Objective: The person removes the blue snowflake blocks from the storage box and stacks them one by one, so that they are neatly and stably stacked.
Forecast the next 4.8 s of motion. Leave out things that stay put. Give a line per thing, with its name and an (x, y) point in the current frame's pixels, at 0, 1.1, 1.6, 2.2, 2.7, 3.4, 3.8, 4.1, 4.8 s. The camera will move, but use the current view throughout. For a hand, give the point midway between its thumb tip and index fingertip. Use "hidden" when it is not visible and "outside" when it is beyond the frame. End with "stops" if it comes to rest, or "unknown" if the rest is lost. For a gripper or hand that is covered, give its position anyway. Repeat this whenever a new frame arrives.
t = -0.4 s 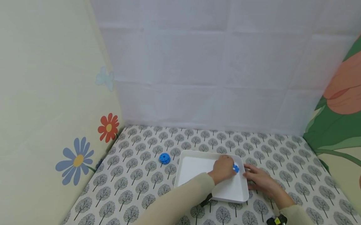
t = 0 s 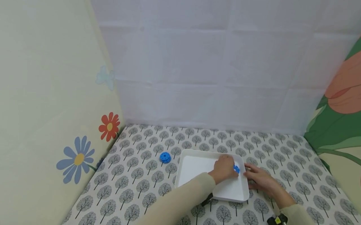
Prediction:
blue snowflake block: (236, 169) (237, 169) (234, 169) (213, 163) (198, 159) (173, 152) (166, 151) (164, 152) (164, 155)
left hand: (223, 170) (222, 171) (221, 171) (203, 164) (187, 159) (163, 152) (156, 151) (155, 151) (154, 153)

